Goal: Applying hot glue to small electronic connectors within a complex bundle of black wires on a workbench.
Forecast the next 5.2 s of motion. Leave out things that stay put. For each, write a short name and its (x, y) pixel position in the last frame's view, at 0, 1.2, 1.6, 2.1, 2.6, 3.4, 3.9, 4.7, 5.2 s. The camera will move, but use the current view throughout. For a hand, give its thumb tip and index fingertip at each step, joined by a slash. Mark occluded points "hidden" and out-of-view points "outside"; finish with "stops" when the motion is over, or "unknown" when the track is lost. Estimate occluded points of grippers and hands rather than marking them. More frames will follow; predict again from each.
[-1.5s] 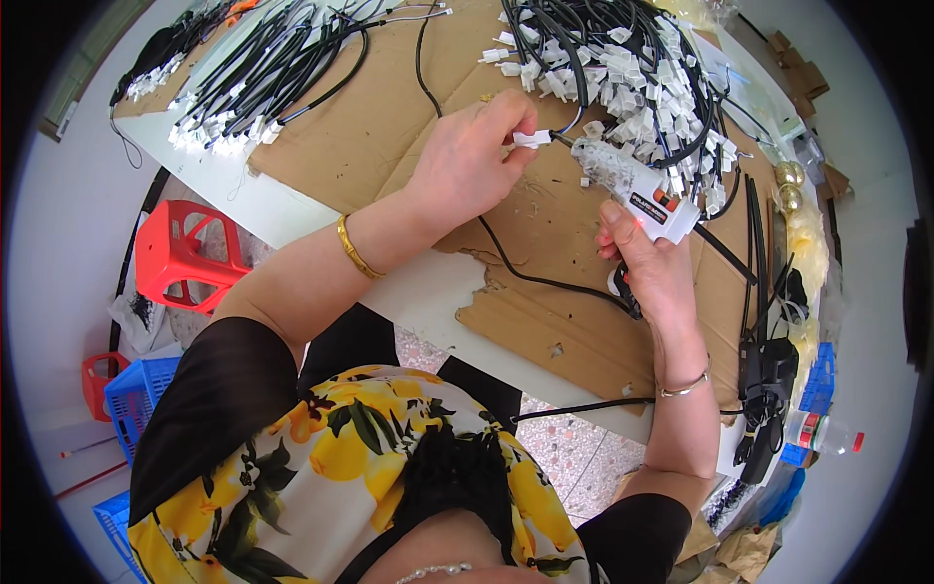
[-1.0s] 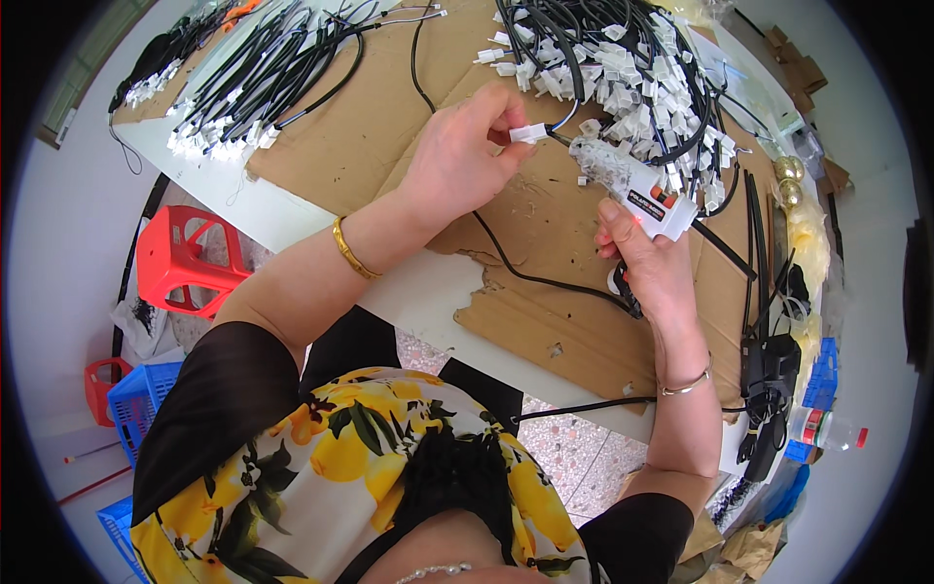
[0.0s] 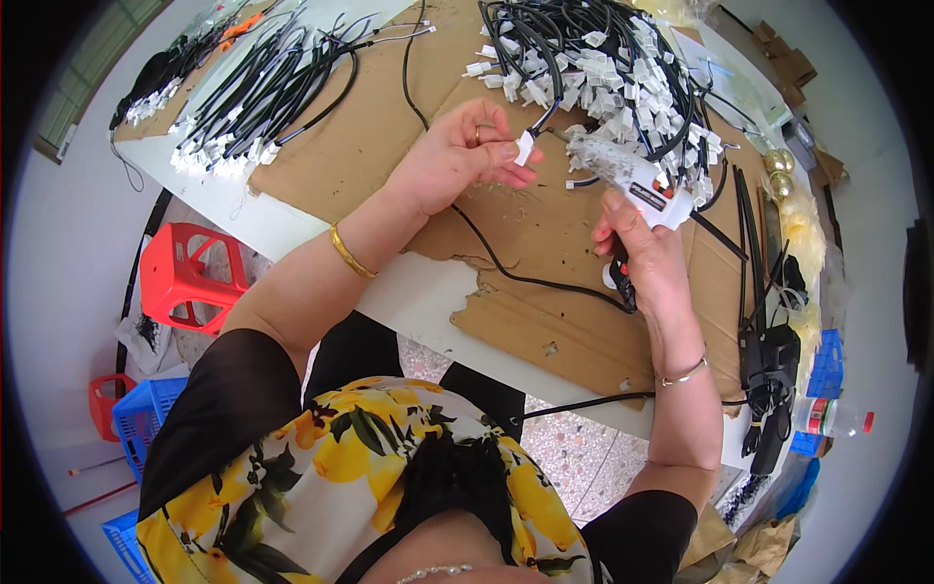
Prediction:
white hot glue gun: (636, 187) (672, 184) (675, 187) (674, 183) (677, 187) (692, 178) (693, 198) (637, 201) (635, 201)
black cable with white connector: (553, 67) (327, 81) (339, 81) stops
black cable with white connector: hidden hidden hidden (517, 21) (497, 38) outside (559, 69) (580, 64) (586, 62)
left hand: (513, 145)/(506, 132) (294, 93)/(286, 77) (533, 33)/(514, 40) outside (465, 95)/(464, 91) (446, 25)/(465, 14) (531, 153)/(541, 127) (531, 155)/(522, 134) (530, 156)/(520, 136)
right hand: (612, 192)/(605, 220) (654, 180)/(631, 206) (660, 184)/(641, 206) (664, 183)/(635, 206) (663, 184)/(633, 206) (664, 162)/(636, 172) (674, 187)/(643, 202) (611, 211)/(605, 212) (600, 211)/(604, 211)

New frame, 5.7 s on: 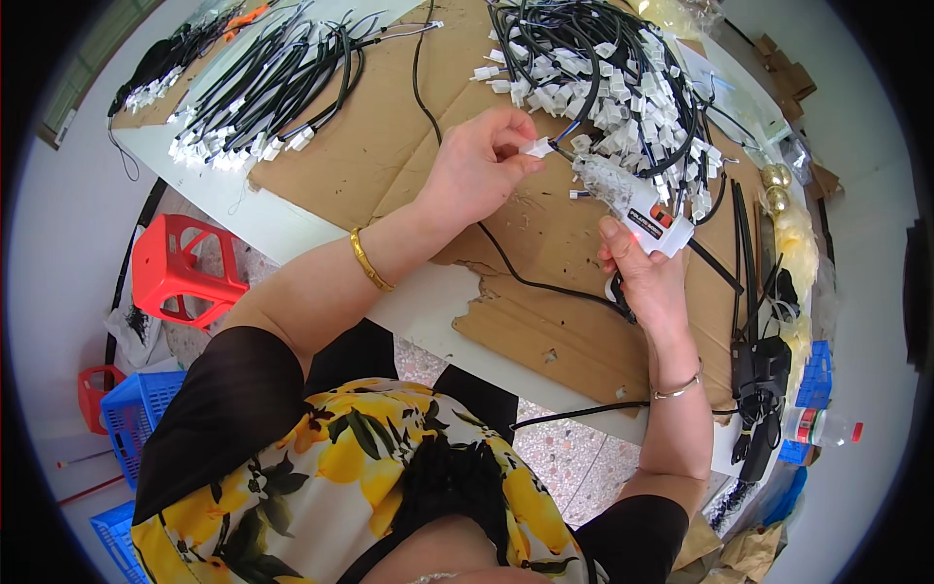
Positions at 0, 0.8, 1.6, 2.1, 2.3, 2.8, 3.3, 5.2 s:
black cable with white connector: (595, 70) (605, 72) (603, 73) (605, 72) (603, 72) (606, 71) (603, 71) (594, 89)
left hand: (532, 161)/(525, 140) (537, 157)/(539, 137) (537, 159)/(535, 155) (534, 163)/(541, 163) (533, 169)/(533, 162) (533, 165)/(534, 147) (534, 166)/(528, 142) (525, 154)/(519, 141)

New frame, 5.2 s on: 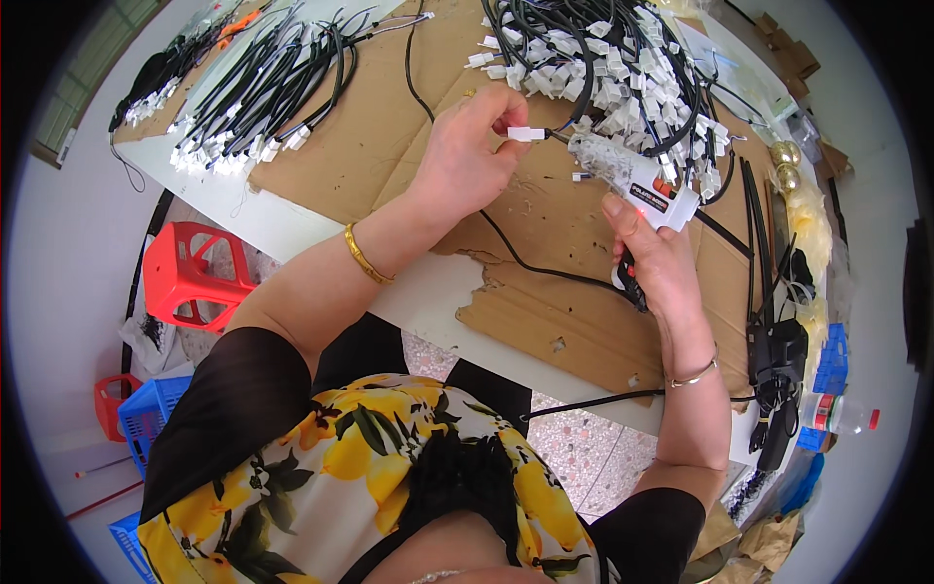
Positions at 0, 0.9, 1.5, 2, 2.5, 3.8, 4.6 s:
white hot glue gun: (639, 184) (642, 184) (650, 181) (648, 178) (683, 181) (684, 174) (723, 172)
black cable with white connector: (590, 67) (588, 65) (590, 63) (590, 60) outside hidden hidden
left hand: (523, 138)/(515, 124) (525, 139)/(513, 115) (528, 129)/(515, 117) (523, 129)/(516, 120) outside (529, 6)/(515, 2) unknown
right hand: (609, 199)/(610, 211) (611, 197)/(609, 212) (619, 194)/(616, 211) (619, 188)/(617, 208) (664, 176)/(653, 206) (666, 176)/(651, 207) (720, 180)/(692, 209)

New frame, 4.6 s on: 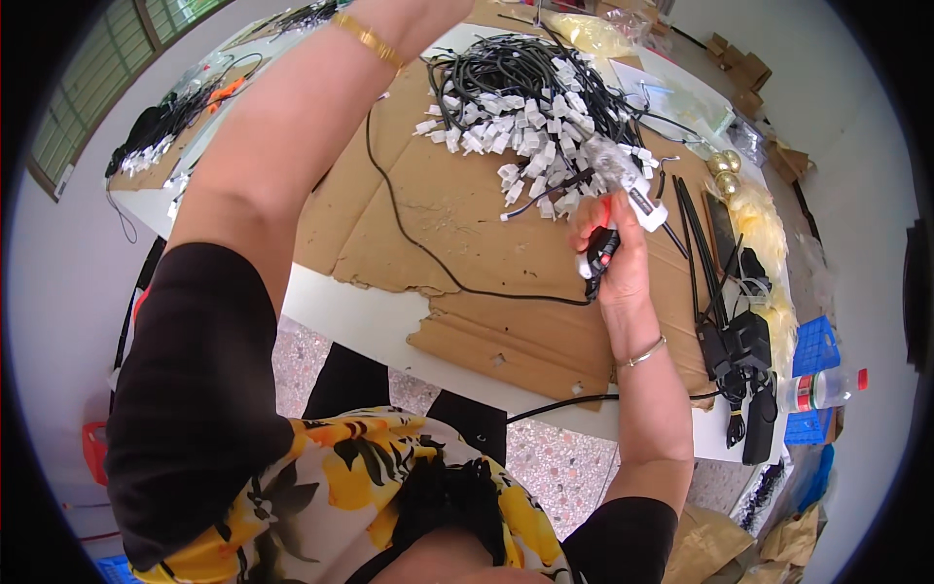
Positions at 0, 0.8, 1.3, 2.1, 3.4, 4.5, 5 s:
white hot glue gun: (625, 182) (567, 208) (555, 213) stops
black cable with white connector: hidden (512, 98) (552, 122) (553, 120) (564, 136) (567, 138) (564, 130)
left hand: outside (468, 198)/(469, 162) (468, 199)/(466, 167) (465, 198)/(461, 169) (459, 187)/(447, 158) stops
right hand: (622, 190)/(603, 222) (545, 219)/(541, 252) (532, 227)/(536, 253) (519, 234)/(533, 240) (526, 227)/(536, 242) (522, 228)/(533, 238) (520, 227)/(533, 232)

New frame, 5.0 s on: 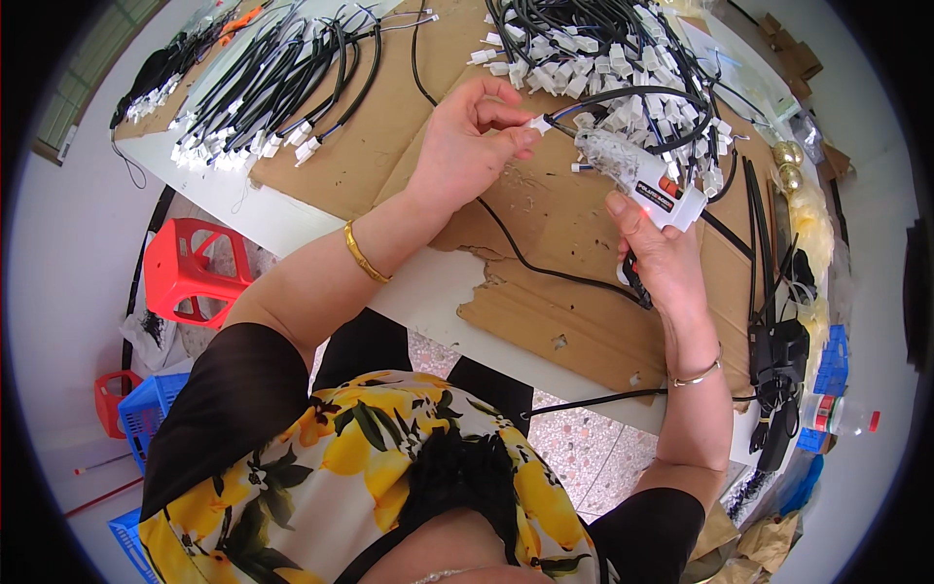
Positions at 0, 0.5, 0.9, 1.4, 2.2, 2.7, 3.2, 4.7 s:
black cable with white connector: (665, 91) (667, 83) (668, 84) (667, 75) stops
left hand: (530, 131)/(516, 103) (532, 132)/(522, 111) (528, 127)/(523, 115) (530, 140)/(536, 137) (520, 126)/(525, 118) (535, 139)/(525, 128) (531, 136)/(521, 127) (527, 135)/(517, 120)
right hand: (610, 197)/(616, 201) (614, 194)/(620, 206) (628, 192)/(624, 219) (622, 186)/(624, 209) (618, 184)/(622, 212) stops

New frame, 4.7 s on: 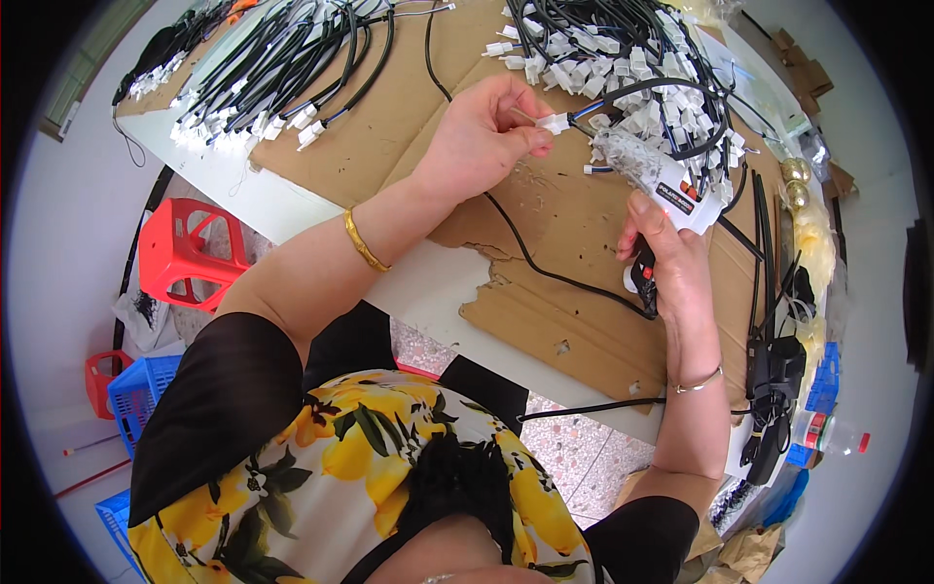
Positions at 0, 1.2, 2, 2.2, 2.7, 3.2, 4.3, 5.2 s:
white hot glue gun: (667, 185) (670, 181) (667, 179) (671, 181) (699, 185) (694, 193) (675, 200) (596, 206)
black cable with white connector: (683, 82) (687, 81) (688, 79) (691, 81) (675, 78) (640, 34) (531, 58) (548, 94)
left hand: (541, 132)/(532, 116) (540, 127)/(529, 108) (536, 121)/(532, 114) (537, 124)/(533, 117) (530, 118)/(513, 92) (490, 31)/(475, 14) (408, 104)/(386, 117) (441, 158)/(415, 164)
right hand: (639, 192)/(630, 222) (635, 192)/(632, 211) (639, 188)/(635, 218) (645, 189)/(639, 223) (675, 190)/(668, 232) (672, 205)/(659, 241) (656, 218)/(638, 256) (563, 235)/(558, 250)

